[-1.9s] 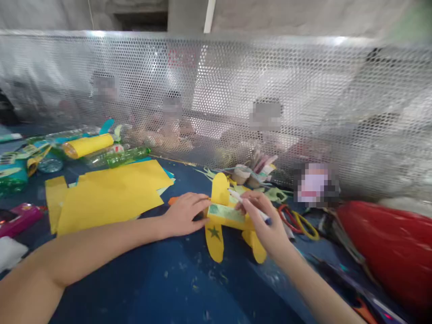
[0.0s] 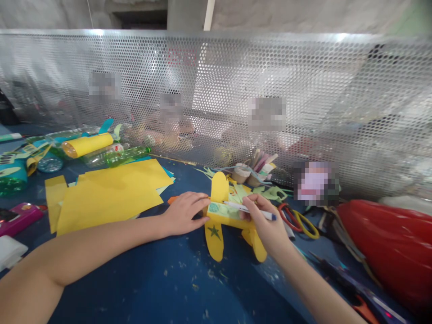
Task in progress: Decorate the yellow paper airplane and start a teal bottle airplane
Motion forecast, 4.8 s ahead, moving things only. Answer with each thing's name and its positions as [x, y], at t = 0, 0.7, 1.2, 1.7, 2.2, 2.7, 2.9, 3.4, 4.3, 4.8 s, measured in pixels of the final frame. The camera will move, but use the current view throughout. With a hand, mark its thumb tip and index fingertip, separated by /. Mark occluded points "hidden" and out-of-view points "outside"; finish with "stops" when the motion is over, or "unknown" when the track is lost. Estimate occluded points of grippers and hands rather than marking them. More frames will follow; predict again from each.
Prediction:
right hand: [242, 197]/[246, 208] [244, 199]/[253, 214] [242, 201]/[251, 215] stops

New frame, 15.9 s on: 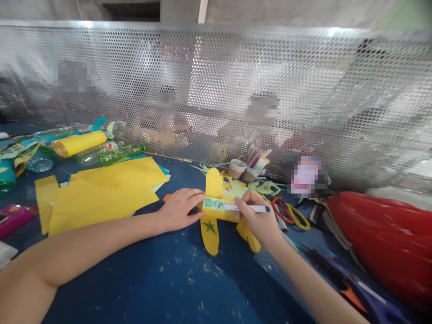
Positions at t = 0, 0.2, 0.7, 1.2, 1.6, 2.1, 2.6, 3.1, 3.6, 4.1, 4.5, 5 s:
white marker with blue end: [244, 208] [243, 208] [243, 208] [246, 208] [244, 207] [245, 209] [247, 208] [245, 208] [246, 207] [253, 204] [266, 201] [258, 205]
right hand: [235, 197]/[244, 209] [234, 197]/[243, 209] [232, 197]/[242, 209] [235, 196]/[245, 208] [234, 197]/[243, 208] [235, 198]/[244, 209] [237, 197]/[246, 208] [235, 198]/[244, 208] [236, 196]/[245, 208] [244, 192]/[253, 206] [257, 186]/[259, 194] [252, 190]/[251, 205]

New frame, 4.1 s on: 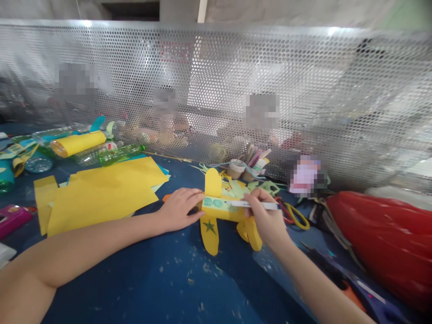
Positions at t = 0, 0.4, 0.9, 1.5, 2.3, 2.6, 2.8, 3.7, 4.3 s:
white marker with blue end: [252, 204] [266, 201] [258, 205] [252, 204] stops
right hand: [244, 192]/[253, 206] [257, 186]/[259, 194] [252, 190]/[250, 204] [240, 192]/[248, 205] stops

